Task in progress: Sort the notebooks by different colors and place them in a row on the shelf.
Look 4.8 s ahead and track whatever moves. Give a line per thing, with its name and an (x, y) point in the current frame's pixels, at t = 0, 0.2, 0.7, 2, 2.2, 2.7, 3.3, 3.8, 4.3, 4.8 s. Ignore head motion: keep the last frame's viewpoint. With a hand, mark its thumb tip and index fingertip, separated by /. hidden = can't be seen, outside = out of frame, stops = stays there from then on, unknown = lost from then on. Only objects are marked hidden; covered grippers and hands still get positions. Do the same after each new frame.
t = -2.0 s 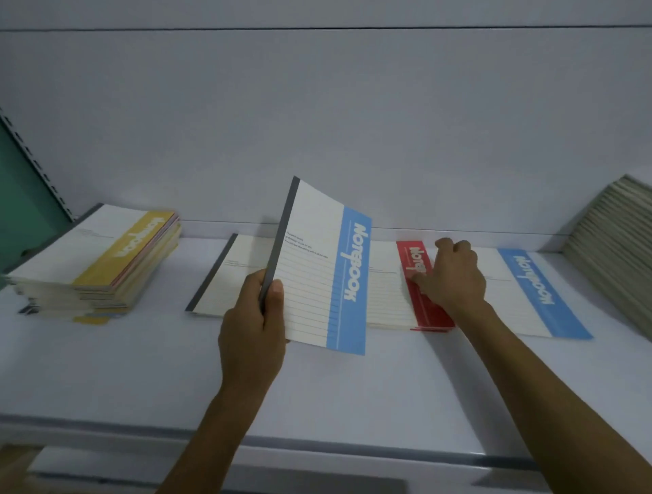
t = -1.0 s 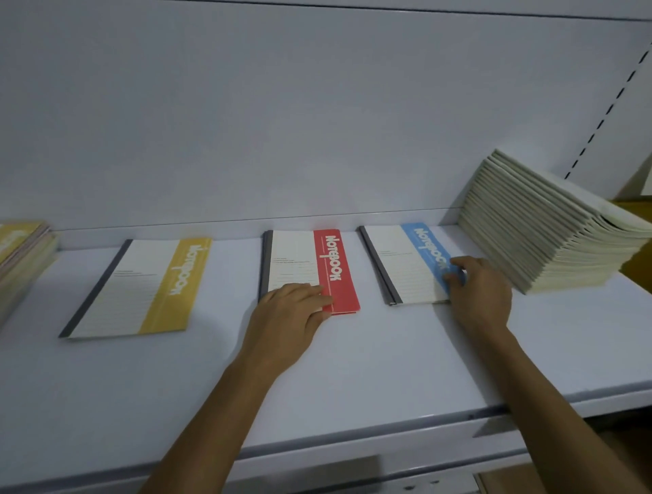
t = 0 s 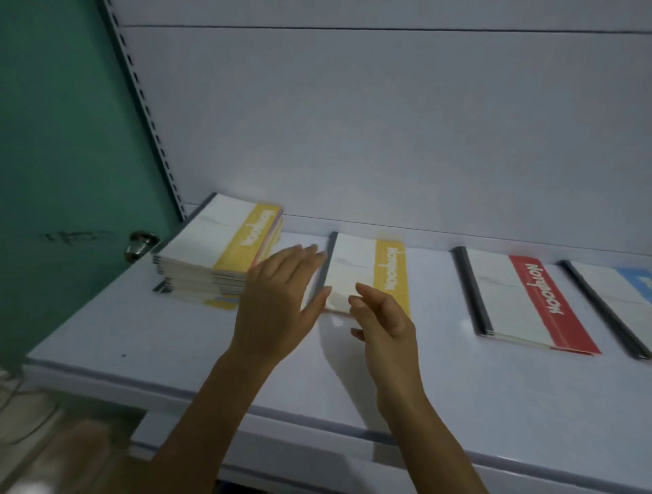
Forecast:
yellow-striped notebook: (221, 233) (221, 233) (260, 280) (332, 284) (364, 260) (370, 271) stops
red-striped notebook: hidden hidden (163, 216) (153, 199) (153, 202) (212, 237) (309, 245) (511, 278) (509, 295) (518, 295)
left hand: (330, 285)/(320, 251) (242, 289)/(231, 244) (190, 320)/(196, 302) (127, 212)/(128, 206) (131, 216)/(133, 207) (183, 254)/(179, 236) (268, 262)/(268, 243) (517, 346)/(483, 276) (520, 330)/(482, 276) (438, 308)/(425, 285)
right hand: (357, 296)/(353, 284) (294, 293)/(315, 276) (236, 291)/(228, 296) (335, 293)/(330, 289) (377, 260)/(376, 254) (399, 277)/(406, 283) (331, 274)/(354, 256) (548, 305)/(577, 291) (553, 317)/(561, 313) (443, 285)/(440, 281)

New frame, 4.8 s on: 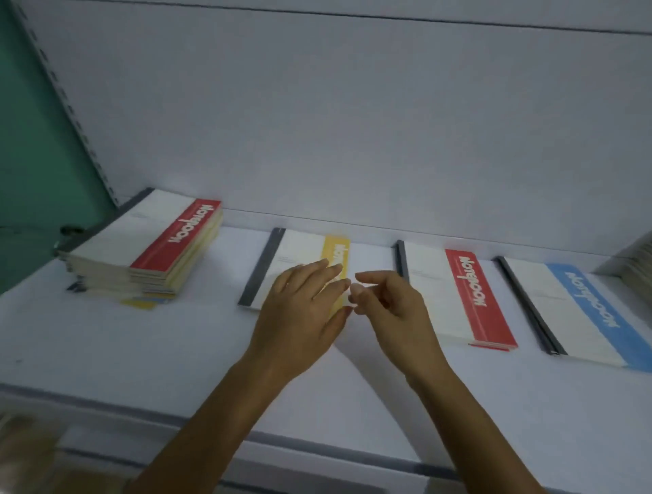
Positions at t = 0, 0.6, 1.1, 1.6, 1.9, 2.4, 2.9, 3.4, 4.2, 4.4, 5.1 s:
red-striped notebook: (145, 229) (173, 245) (206, 282) (231, 275) (303, 271) (362, 317) (439, 298) (448, 289) stops
yellow-striped notebook: hidden (110, 212) (110, 212) (54, 170) (184, 201) (290, 270) (296, 267) stops
left hand: (351, 306)/(345, 282) (115, 284)/(112, 267) (118, 237)/(114, 221) (31, 185)/(35, 205) (151, 220)/(160, 244) (257, 275)/(253, 248) (286, 325)/(306, 303) (329, 319)/(323, 291) (331, 321)/(321, 299) (335, 315)/(321, 299) (329, 319)/(321, 298)
right hand: (354, 283)/(352, 279) (167, 245)/(186, 257) (183, 271)/(183, 266) (220, 268)/(219, 264) (294, 271)/(301, 268) (374, 311)/(391, 308) (452, 282)/(471, 279) (473, 279)/(490, 267) (400, 326)/(409, 285) (392, 325)/(389, 305) (383, 318)/(395, 293)

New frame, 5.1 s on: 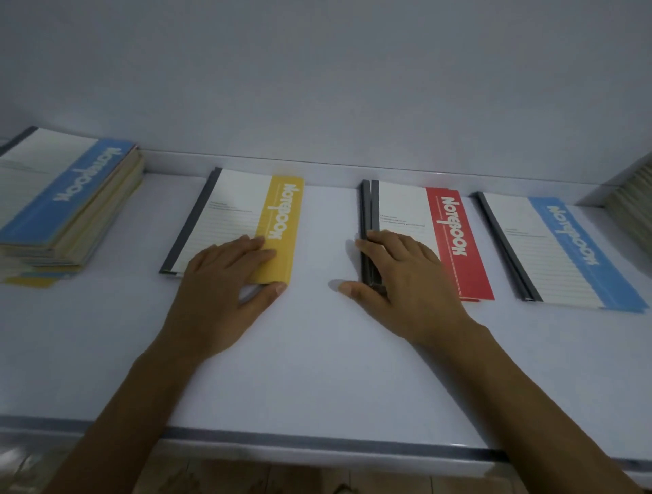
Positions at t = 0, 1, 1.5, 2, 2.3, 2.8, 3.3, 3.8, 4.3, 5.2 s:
blue-striped notebook: (56, 185) (56, 185) (56, 185) (73, 199) (25, 235) outside outside outside outside (580, 245)
red-striped notebook: hidden hidden hidden (22, 170) (22, 170) outside outside outside (511, 349) (419, 234)
left hand: (279, 284)/(271, 257) outside outside outside outside outside outside outside (475, 397)/(475, 342) (393, 245)/(374, 212)
right hand: (342, 278)/(360, 245) outside/(11, 367) outside/(86, 192) (26, 220)/(63, 208) outside/(28, 266) outside outside unknown

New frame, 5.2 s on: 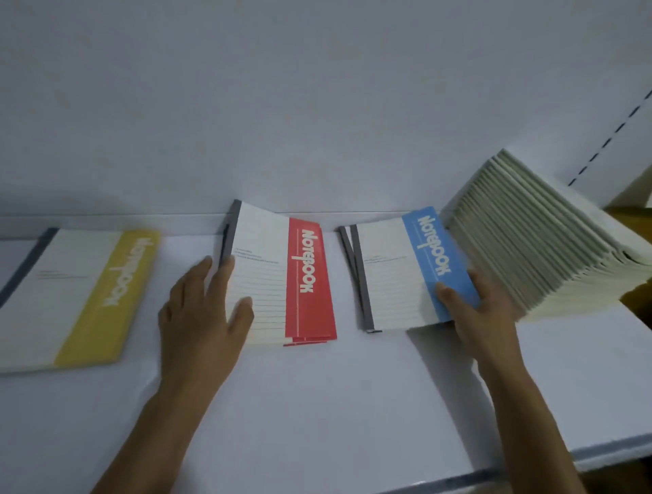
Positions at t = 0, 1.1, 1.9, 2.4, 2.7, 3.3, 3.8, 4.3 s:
blue-striped notebook: (413, 271) (402, 274) (338, 269) stops
left hand: (241, 295)/(222, 262) (300, 334)/(267, 297) unknown
right hand: (436, 282)/(442, 271) (429, 300)/(441, 273) outside outside outside outside outside outside

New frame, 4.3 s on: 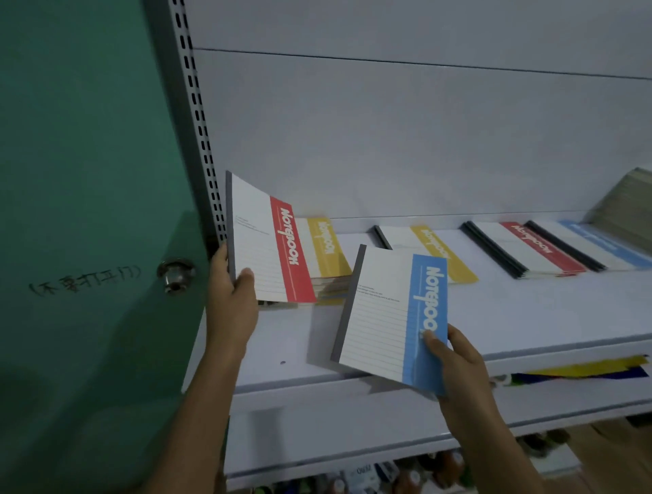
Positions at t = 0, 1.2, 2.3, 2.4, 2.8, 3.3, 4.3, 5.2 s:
blue-striped notebook: (393, 318) (639, 285) (582, 246) (580, 248) (580, 245) (592, 246) stops
red-striped notebook: (267, 242) (552, 232) (536, 245) (535, 246) (527, 246) (520, 245) stops
yellow-striped notebook: (318, 247) (318, 247) (318, 247) (318, 247) (318, 247) (318, 247) (318, 247) (334, 263)
left hand: (248, 268)/(236, 233) (545, 236)/(526, 216) (580, 268)/(537, 261) (579, 268)/(538, 261) (574, 269)/(535, 260) (577, 267)/(536, 252) (444, 396)/(397, 367) (354, 300)/(353, 282)
right hand: (424, 330)/(421, 320) outside (618, 255)/(596, 247) (615, 254)/(597, 247) (608, 253)/(597, 247) (617, 255)/(603, 248) (468, 360)/(445, 327) (378, 259)/(373, 261)

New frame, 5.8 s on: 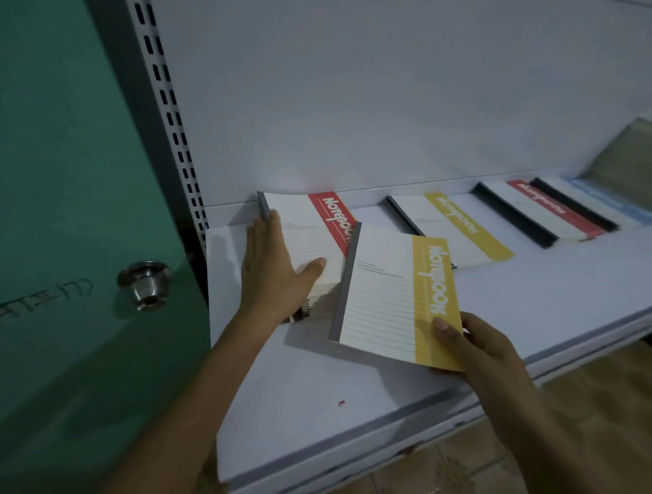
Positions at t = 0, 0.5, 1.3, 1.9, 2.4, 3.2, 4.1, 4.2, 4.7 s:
yellow-striped notebook: (397, 296) (447, 313) (577, 278) (473, 221) (461, 225) (455, 229) stops
red-striped notebook: (309, 232) (332, 240) (509, 272) (443, 192) (458, 196) outside (590, 204) (578, 202) (570, 204)
left hand: (324, 255)/(275, 207) (305, 266)/(302, 248) (451, 297)/(458, 284) (396, 218)/(405, 207) (415, 220)/(418, 205) outside (590, 235)/(552, 211) (576, 239)/(541, 214) (560, 242)/(536, 214)
right hand: (436, 319)/(425, 318) (504, 334)/(485, 326) (636, 299)/(630, 291) (508, 219)/(502, 220) (479, 226)/(485, 207) outside (601, 217)/(601, 203) (590, 221)/(596, 203) (589, 225)/(571, 204)

